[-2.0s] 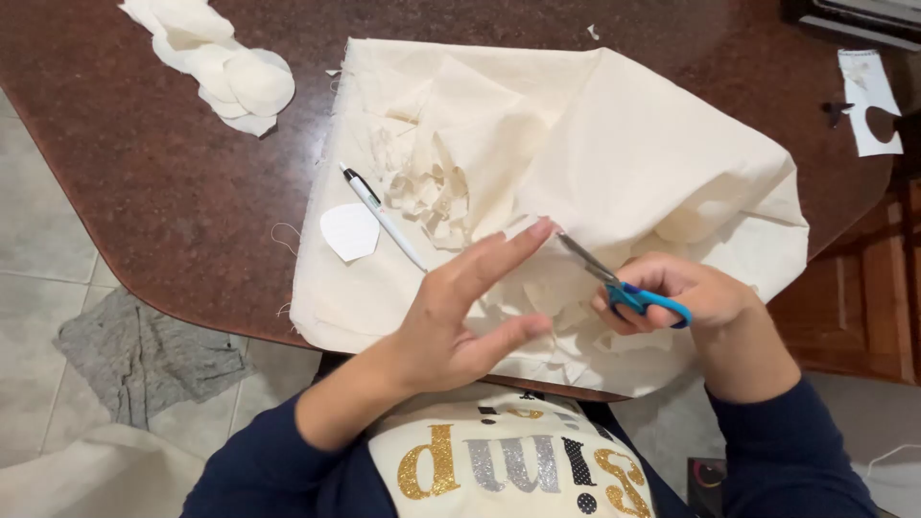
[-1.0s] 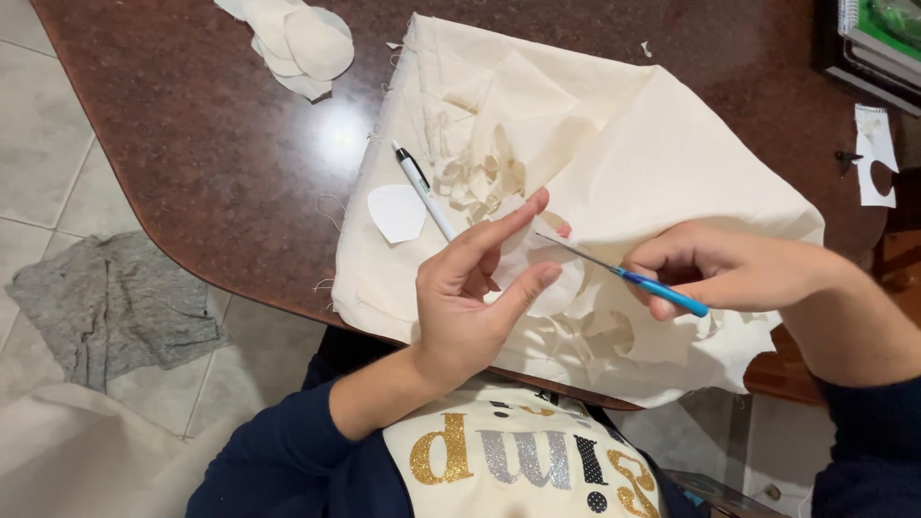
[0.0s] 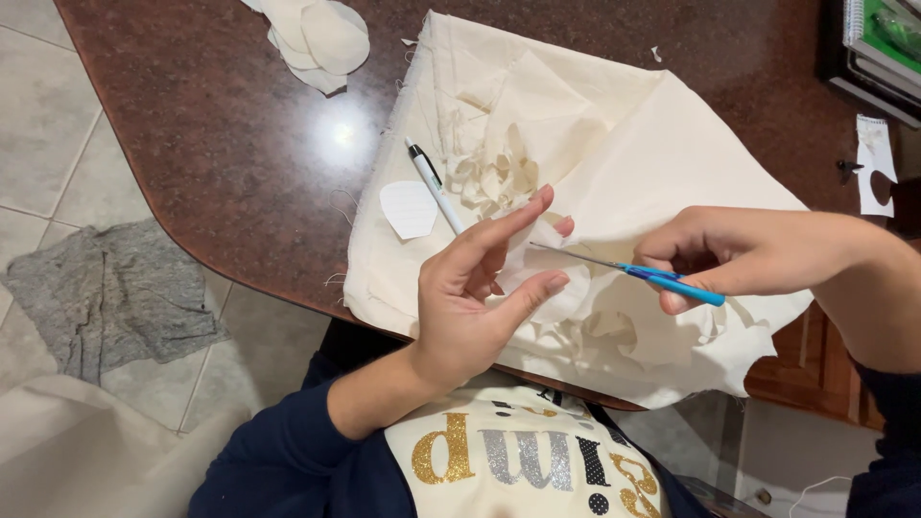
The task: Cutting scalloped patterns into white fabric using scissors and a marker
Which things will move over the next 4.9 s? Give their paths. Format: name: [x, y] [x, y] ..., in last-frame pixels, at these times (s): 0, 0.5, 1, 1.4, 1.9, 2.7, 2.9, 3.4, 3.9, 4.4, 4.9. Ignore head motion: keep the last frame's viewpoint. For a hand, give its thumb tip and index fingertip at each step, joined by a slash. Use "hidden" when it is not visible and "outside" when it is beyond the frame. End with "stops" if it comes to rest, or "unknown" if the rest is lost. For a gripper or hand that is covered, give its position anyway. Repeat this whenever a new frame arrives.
blue-handled scissors: [627, 268] [619, 271] [616, 273] [595, 275] [597, 279] [585, 288] [671, 291] [796, 358] [707, 340] [864, 309] [832, 351]
large cream fabric sheet: [578, 194] [579, 196] [580, 196] [577, 196] [578, 199] [573, 201] [579, 217] [579, 217] [597, 231] [613, 207] [616, 206]
cream fabric petal: [550, 268] [545, 270] [536, 260] [526, 271] [534, 286] [548, 313] [510, 308] [329, 16] [330, 30] stops
left hand: [564, 280]/[539, 206] [566, 292]/[538, 213] [541, 279]/[535, 232] [534, 290]/[530, 248] [539, 302]/[535, 250] [547, 314]/[545, 255] [518, 317]/[523, 240] [444, 74]/[422, 93] [611, 233]/[654, 186] [530, 180]/[603, 144] [720, 305]/[724, 321]
right hand: [657, 307]/[694, 301] [653, 308]/[694, 296] [651, 314]/[691, 295] [631, 313]/[664, 301] [634, 315]/[669, 301] [620, 325]/[655, 306] [693, 343]/[711, 328] [797, 411]/[724, 403] [676, 352]/[720, 270] [835, 330]/[838, 246] [804, 375]/[774, 301]

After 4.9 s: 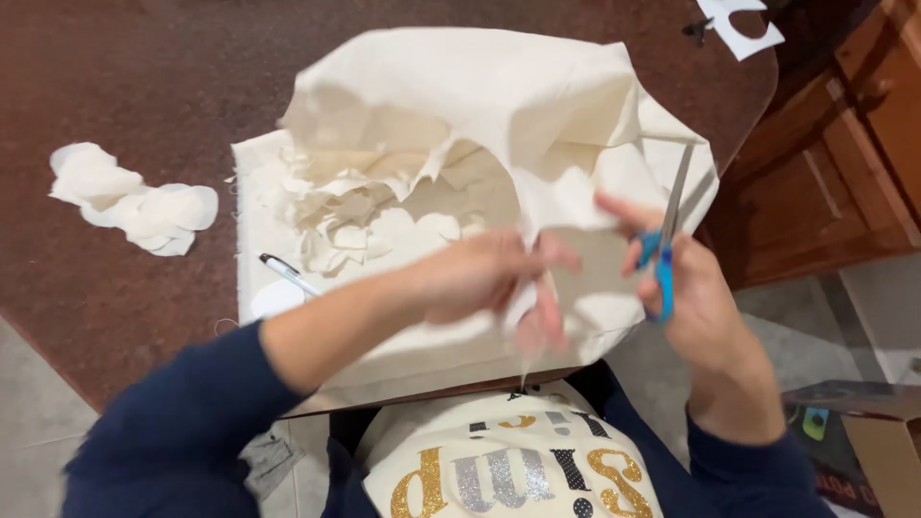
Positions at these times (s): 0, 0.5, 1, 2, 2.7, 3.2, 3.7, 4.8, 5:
blue-handled scissors: [665, 248] [647, 191] [645, 221] [566, 326] [567, 339] [511, 215] [394, 161] [389, 172] [389, 172]
white pen with black end: [292, 276] [292, 276] [292, 276] [292, 276] [292, 276] [292, 276] [292, 276] [489, 241] [499, 242]
white paper petal template: [275, 299] [275, 299] [275, 299] [275, 299] [275, 299] [275, 299] [275, 299] [444, 288] [452, 275]
large cream fabric sheet: [482, 201] [482, 208] [484, 242] [466, 237] [473, 237] [473, 227] [437, 240] stops
left hand: [556, 257]/[578, 266] [522, 253]/[539, 214] [490, 266]/[454, 191] [469, 324]/[431, 243] [507, 307]/[495, 229] [463, 334]/[458, 257] [434, 357]/[432, 280] [430, 303]/[439, 294] [354, 275]/[377, 255]
right hand: [631, 289]/[612, 223] [621, 201]/[647, 193] [651, 232]/[676, 237] [578, 348]/[597, 325] [588, 367]/[577, 325] [522, 242]/[564, 218] [431, 146]/[427, 129] [449, 275]/[442, 243] [456, 264]/[453, 235]

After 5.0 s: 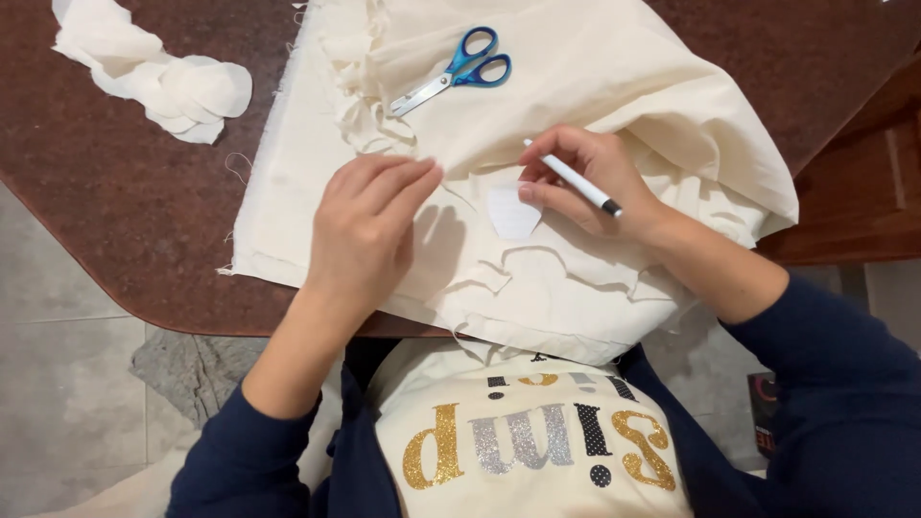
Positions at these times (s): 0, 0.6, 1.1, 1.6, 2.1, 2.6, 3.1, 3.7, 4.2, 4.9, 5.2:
white pen with black end: [574, 178] [554, 191] [554, 175] [550, 184] [550, 188] [572, 181] [553, 174] [566, 167] [582, 164] [601, 178] [606, 205]
white paper petal template: [512, 209] [509, 215] [495, 226] [486, 229] [490, 218] [496, 211] stops
left hand: [411, 192]/[440, 172] [481, 260]/[507, 241] [472, 273]/[501, 242] [470, 298]/[509, 257] [462, 295]/[487, 236] [469, 296]/[506, 238] [481, 305]/[507, 236] [499, 301]/[510, 231] [509, 292]/[523, 217] [509, 286]/[526, 213] [508, 284]/[530, 210]
right hand: [517, 197]/[519, 163] [523, 178]/[517, 157] [511, 200]/[509, 188] [509, 206]/[507, 196] [511, 218]/[512, 209] [528, 221]/[528, 211] [512, 194]/[510, 183] [522, 182]/[524, 170] [537, 175]/[542, 167] [549, 185]/[559, 176] [557, 207]/[564, 198]

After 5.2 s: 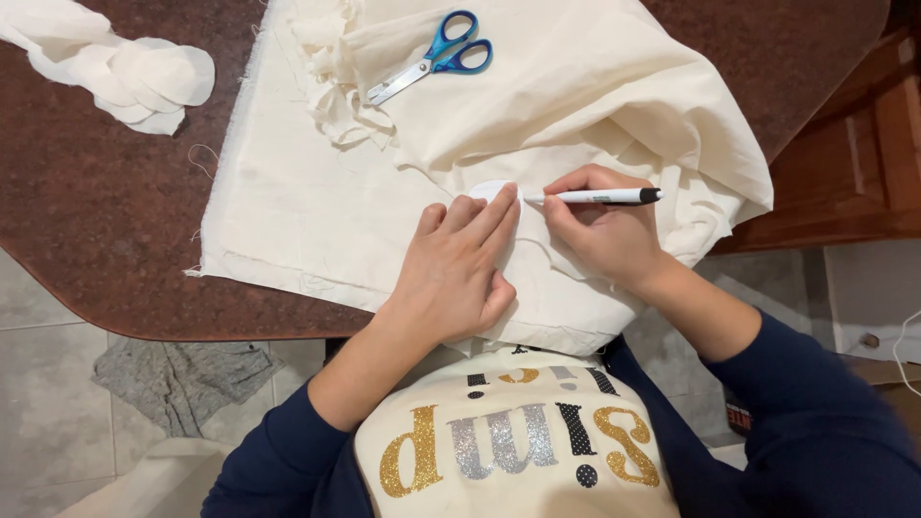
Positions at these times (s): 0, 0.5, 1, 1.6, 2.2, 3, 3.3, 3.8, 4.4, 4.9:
blue-handled scissors: [432, 63] [432, 63] [432, 63] [432, 63] [398, 91] [652, 194] [645, 289] [753, 330] [631, 258] [632, 250]
white pen with black end: [594, 196] [591, 193] [594, 218] [628, 188] [300, 152] stops
white paper petal template: [492, 194] [492, 194] [492, 194] [499, 204] [243, 160] stops
large cream fabric sheet: [479, 160] [479, 160] [479, 160] [479, 160] [479, 160] [526, 151] [563, 153] [626, 134] [615, 140] [610, 139]
left hand: [497, 278]/[517, 203] [495, 279]/[517, 204] [494, 275]/[516, 206] [495, 233]/[498, 183] [247, 160]/[188, 152] [512, 182]/[524, 173] [528, 206]/[544, 131] [676, 173]/[694, 82] [665, 190]/[670, 89] [665, 197]/[670, 96]
right hand: [544, 198]/[550, 189] [544, 190]/[549, 182] [541, 219]/[546, 218] [585, 164]/[588, 149] [428, 67]/[420, 75] [622, 227]/[618, 211] [615, 311]/[606, 298] [697, 317]/[678, 317] [625, 293]/[593, 290] [623, 281]/[593, 287]

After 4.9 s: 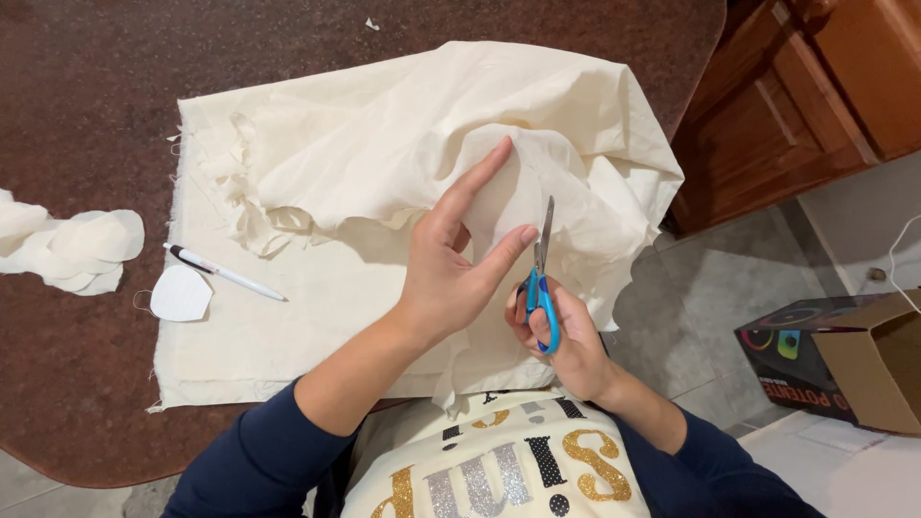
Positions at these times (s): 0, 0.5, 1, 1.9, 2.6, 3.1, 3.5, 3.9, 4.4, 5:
blue-handled scissors: [540, 278] [537, 283] [542, 280] [553, 272] [558, 271] [559, 270] [556, 270] [557, 264] [551, 281] [545, 265]
large cream fabric sheet: [422, 216] [419, 217] [421, 217] [421, 217] [421, 216] [421, 217] [419, 217] [418, 220] [409, 217] [376, 220]
left hand: [533, 231]/[505, 147] [531, 226]/[496, 140] [535, 232]/[504, 145] [541, 244]/[526, 157] [544, 253]/[533, 164] [544, 250]/[534, 172] [539, 249]/[530, 168] [539, 260]/[537, 172] [512, 232]/[518, 173] [511, 251]/[514, 168]
right hand: [537, 310]/[524, 318] [530, 318]/[529, 332] [533, 316]/[532, 328] [546, 308]/[546, 324] [554, 309]/[552, 325] [554, 313]/[550, 325] [555, 311]/[552, 325] [557, 310]/[555, 321] [558, 321]/[563, 332] [564, 307]/[571, 311]

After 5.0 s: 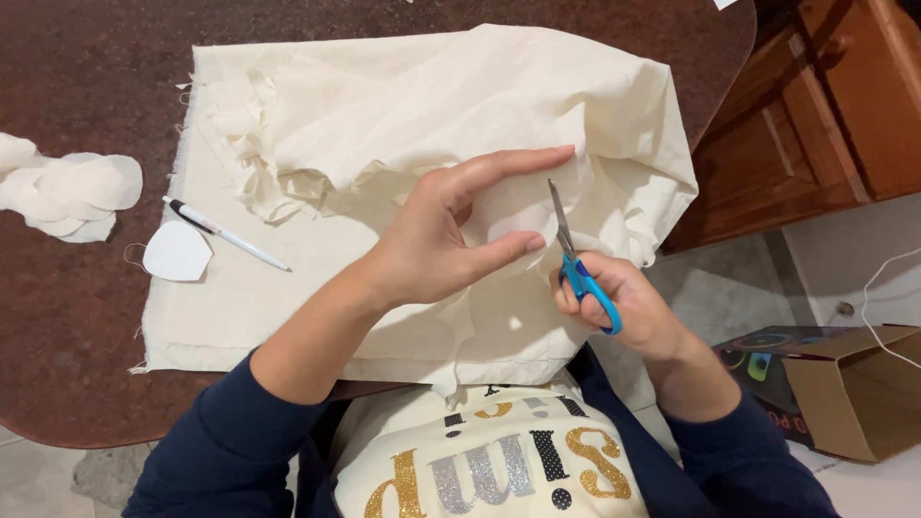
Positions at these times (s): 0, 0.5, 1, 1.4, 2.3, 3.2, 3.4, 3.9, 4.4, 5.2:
blue-handled scissors: [573, 259] [580, 268] [581, 276] [522, 285] [506, 269] [522, 276] [516, 269] [529, 265] [530, 228] [488, 250]
large cream fabric sheet: [432, 187] [427, 187] [426, 184] [406, 192] [392, 187] [378, 188] [372, 189] [374, 192] [358, 209] [349, 218]
left hand: [544, 240]/[560, 155] [544, 262]/[573, 178] [524, 267]/[546, 198] [469, 243]/[471, 187] [466, 252]/[467, 189] [460, 266]/[471, 216] [459, 266]/[471, 217] [465, 281]/[482, 224] [307, 315]/[278, 215] [371, 278]/[347, 233]
right hand: [586, 303]/[585, 309] [596, 312]/[594, 310] [591, 315]/[593, 314] [529, 327]/[538, 328] [515, 313]/[528, 314] [530, 317]/[552, 310] [529, 311]/[552, 307] [549, 308]/[572, 305] [565, 241]/[589, 236] [512, 274]/[549, 282]

